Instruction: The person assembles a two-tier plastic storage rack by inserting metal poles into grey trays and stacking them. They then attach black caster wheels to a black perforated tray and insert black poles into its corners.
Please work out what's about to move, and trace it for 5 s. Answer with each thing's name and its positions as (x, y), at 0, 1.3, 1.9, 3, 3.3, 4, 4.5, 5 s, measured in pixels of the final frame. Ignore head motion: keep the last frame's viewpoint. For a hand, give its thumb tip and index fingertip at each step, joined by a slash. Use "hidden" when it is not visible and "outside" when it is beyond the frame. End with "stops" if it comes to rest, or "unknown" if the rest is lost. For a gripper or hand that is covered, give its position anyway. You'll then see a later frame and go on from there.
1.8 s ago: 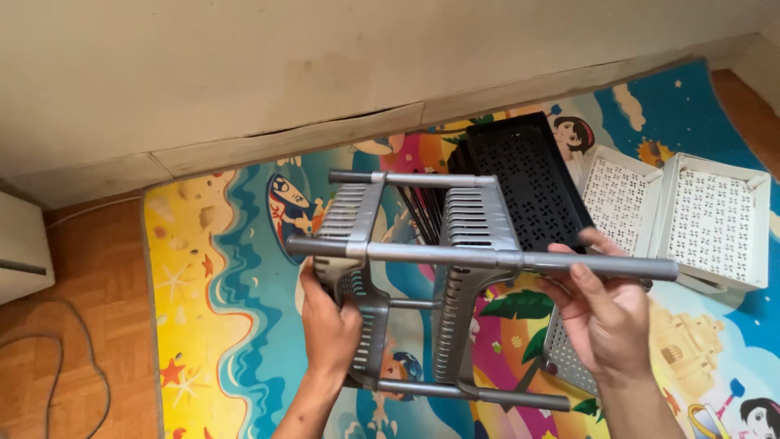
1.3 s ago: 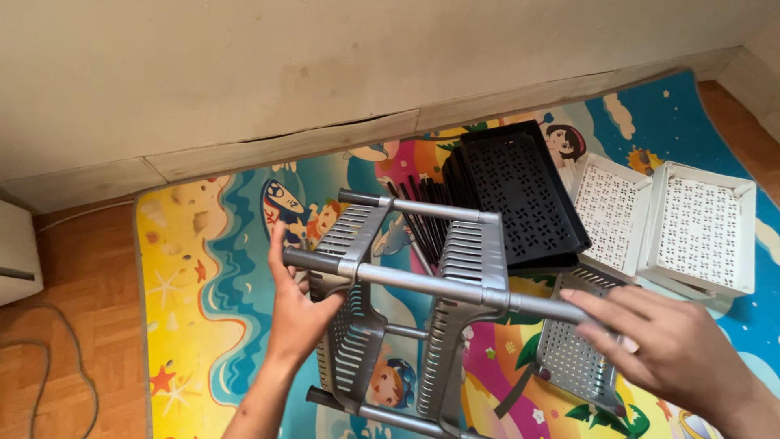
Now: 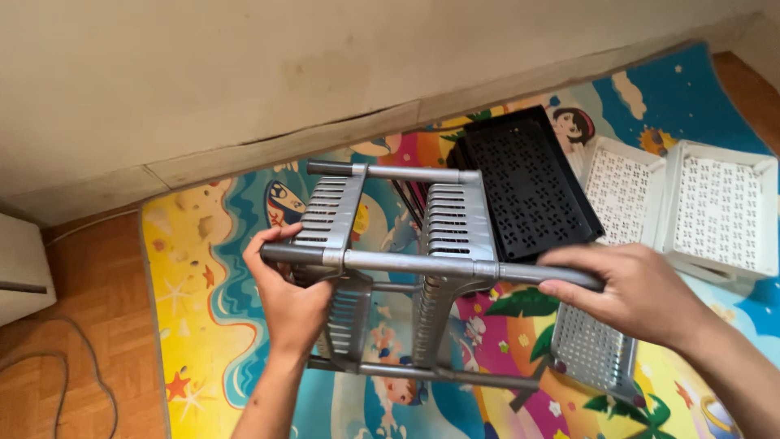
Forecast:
grey two-tier plastic rack: (392, 271) (406, 301) (401, 328) (345, 242) stops
grey metal pole: (551, 274) (312, 378) (317, 392) (252, 284) stops
grey metal pole: hidden (312, 247) (315, 263) (373, 358) (378, 334) (418, 311) (411, 317) (406, 294)
grey metal pole: (421, 249) (421, 249) (421, 249) (448, 269) (455, 275) (438, 303) (424, 302) (424, 287)
left hand: (338, 268)/(282, 232) (292, 326)/(288, 318) (319, 287)/(313, 285) (385, 388)/(383, 381) (388, 360)/(385, 346) (427, 348)/(423, 322) (405, 325)/(419, 318) (415, 341)/(402, 294)
right hand: (544, 292)/(540, 260) (486, 325)/(485, 319) (488, 355)/(491, 340) (430, 288)/(436, 274) (444, 296)/(441, 294) (439, 343)/(439, 316) (446, 323)/(432, 330) (425, 344)/(421, 326)

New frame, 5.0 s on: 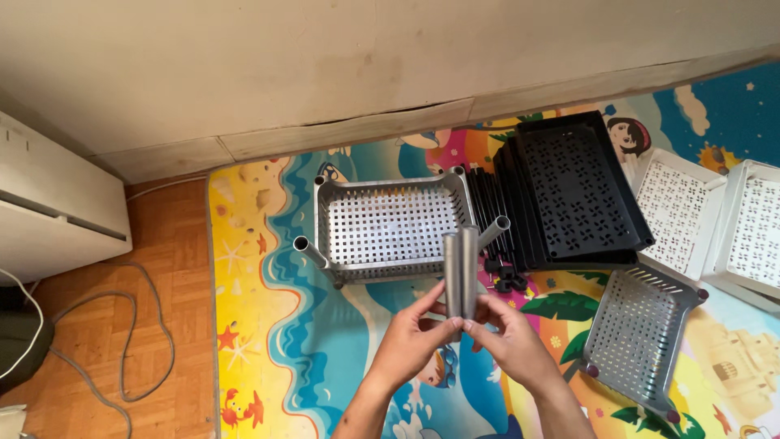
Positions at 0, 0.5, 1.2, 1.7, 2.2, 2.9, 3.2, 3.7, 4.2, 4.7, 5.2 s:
grey two-tier plastic rack: (395, 226) (395, 226) (427, 230) (465, 262) (446, 280) (474, 292) (472, 296) (440, 308) (421, 282) (411, 285) (404, 295)
grey metal pole: (312, 254) (312, 254) (381, 298) (482, 342) (446, 366) (463, 397) (489, 394) (491, 391) (497, 375) (511, 387) (507, 386)
grey metal pole: (452, 278) (518, 289) (499, 327) (507, 332) (505, 339) (476, 293) (497, 311) (495, 294) (492, 275) hidden hidden
grey metal pole: (469, 274) (536, 294) (522, 342) (532, 359) (521, 356) (496, 305) (544, 254) (523, 254) (538, 257) (525, 283) (532, 287)
left hand: (459, 321)/(450, 278) (391, 285)/(390, 284) (388, 279)/(386, 270) (400, 379)/(410, 352) (388, 278)/(363, 253) (409, 301)/(380, 273) (440, 310)/(385, 254) (470, 318)/(400, 254) (480, 310)/(403, 244) (376, 249)/(404, 258) (389, 253)/(411, 267)
right hand: (466, 327)/(463, 311) (507, 318)/(499, 303) (480, 322)/(490, 322) (482, 319)/(495, 313) (486, 337)/(488, 334) (493, 303)/(481, 269) (492, 262)/(497, 260) (461, 266)/(468, 252) (551, 280)/(549, 235) (554, 308)/(537, 267) (535, 303)/(530, 273)

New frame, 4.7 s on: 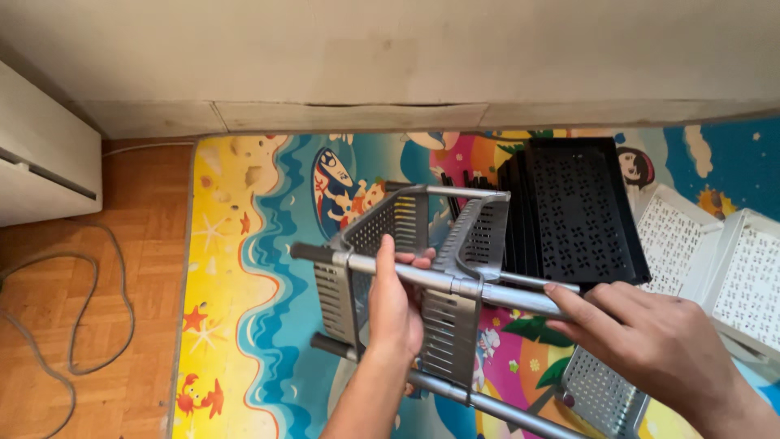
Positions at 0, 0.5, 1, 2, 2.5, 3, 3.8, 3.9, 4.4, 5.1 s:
grey two-tier plastic rack: (412, 287) (404, 296) (451, 270) (481, 260) (493, 264) (494, 255) (486, 252) (486, 252) (470, 250) (451, 249)
grey metal pole: (524, 418) (523, 423) (548, 408) (532, 430) (588, 417) (642, 377) (589, 363) (583, 361) (554, 353) (544, 337)
grey metal pole: hidden hidden hidden (563, 261) (571, 228) (577, 248) (588, 289) (581, 294) (561, 324) (577, 318)
grey metal pole: (536, 302) (544, 308) (508, 288) (523, 394) (541, 434) outside (581, 427) (575, 427) (486, 413) (500, 419)
left hand: (380, 243)/(409, 256) (395, 249)/(418, 268) (423, 282)/(421, 251) (494, 360)/(433, 298) (464, 425)/(456, 354) (558, 274)/(531, 205) (498, 270)/(497, 242) (499, 274)/(498, 246) (507, 281)/(486, 238) (507, 280)/(476, 233)
right hand: (566, 333)/(554, 288) (549, 326)/(546, 293) (516, 312)/(515, 273) (550, 240)/(548, 238) (543, 228)/(542, 247) (496, 294)/(511, 294) (597, 318)/(588, 267) (584, 322)/(579, 273) (582, 371)/(582, 314) (583, 338)/(571, 297)

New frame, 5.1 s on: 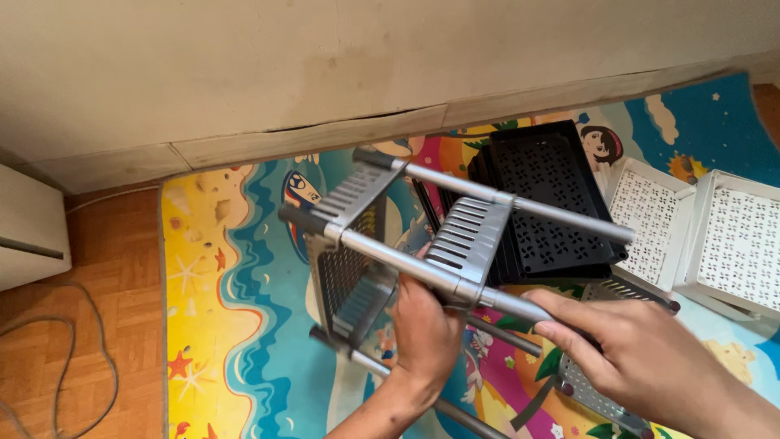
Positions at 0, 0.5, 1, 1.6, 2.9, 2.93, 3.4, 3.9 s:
grey two-tier plastic rack: (408, 262) (407, 230) (422, 208) (408, 235) (384, 251) (384, 251) (362, 253) (355, 265)
grey metal pole: (506, 335) (523, 290) (542, 238) hidden (504, 170) (498, 166) (461, 158) (447, 180)
grey metal pole: (530, 312) (560, 321) (545, 325) (538, 332) (241, 259) (244, 260) (222, 263) (226, 289)
grey metal pole: (473, 423) (473, 391) (467, 378) (459, 361) (501, 307) (501, 296) (486, 267) (468, 293)
grey tray with purple corner caps: (609, 348) (609, 348) (609, 348) (609, 348) (609, 348) (609, 348) (609, 348) (723, 351)
left hand: (465, 284)/(429, 243) (470, 295)/(433, 227) (382, 220)/(370, 253) (391, 226)/(374, 253) (353, 287)/(352, 270) (353, 288)/(350, 270) (342, 286)/(334, 270) (340, 302)/(327, 279)
right hand: (536, 331)/(523, 293) (569, 340)/(555, 311) (561, 350)/(563, 308) (543, 337)/(521, 328) (666, 310)/(648, 301) (660, 323)/(643, 317) (622, 402)/(634, 430) (682, 436)/(693, 437)

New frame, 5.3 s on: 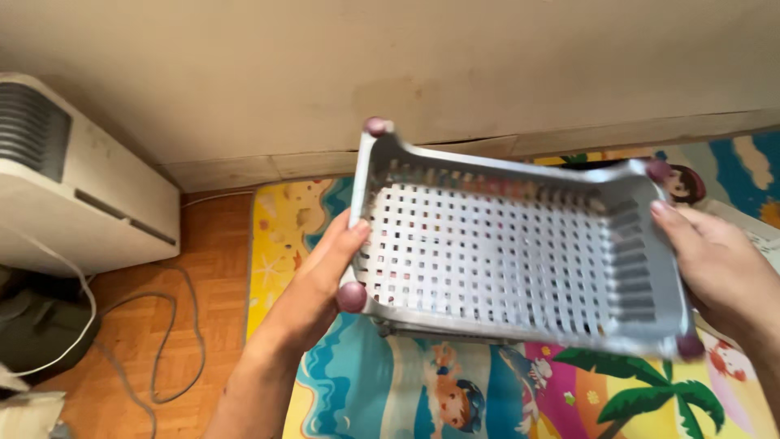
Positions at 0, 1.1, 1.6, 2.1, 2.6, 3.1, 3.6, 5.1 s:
grey tray with purple corner caps: (506, 248) (472, 238) (468, 243) (467, 248) (464, 245) (461, 244) (470, 235) (461, 254)
left hand: (347, 227)/(377, 212) (362, 234)/(378, 227) (362, 239)/(373, 230) (364, 236)/(378, 232) (357, 236)/(374, 238) (355, 235)/(368, 239) (362, 234)/(372, 235) (359, 173)/(370, 183)
right hand: (663, 213)/(634, 224) (592, 243)/(589, 239) (585, 256)/(581, 249) (580, 266)/(569, 249) (582, 274)/(560, 280) (577, 279)/(564, 283) (574, 271)/(561, 275) (557, 178)/(542, 180)

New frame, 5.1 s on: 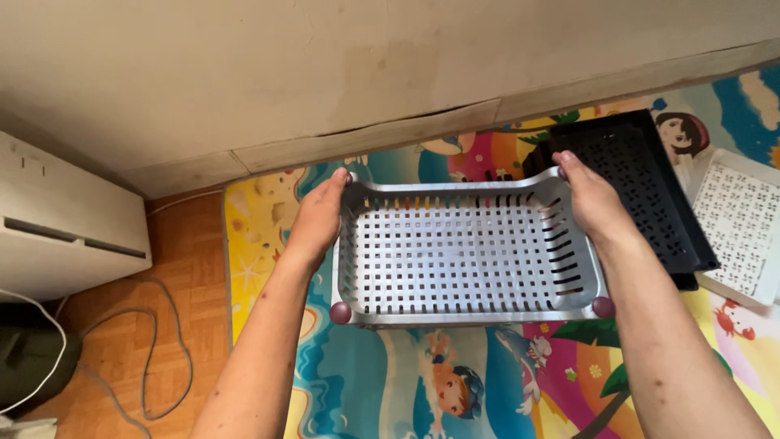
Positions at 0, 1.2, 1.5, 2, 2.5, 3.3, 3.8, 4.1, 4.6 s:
left hand: (340, 171)/(356, 179) (363, 237)/(345, 215) (373, 243)/(352, 209) (363, 324)/(345, 298) (327, 310)/(319, 277) (366, 229)/(338, 213) (354, 148)/(355, 160) (320, 189)/(329, 179) (370, 305)/(369, 312)
right hand: (569, 153)/(551, 154) (588, 248)/(566, 258) (591, 245)/(566, 261) (587, 249)/(561, 270) (587, 250)/(567, 275) (588, 242)/(565, 265) (592, 253)/(566, 268) (581, 247)/(566, 262) (578, 252)/(547, 266)

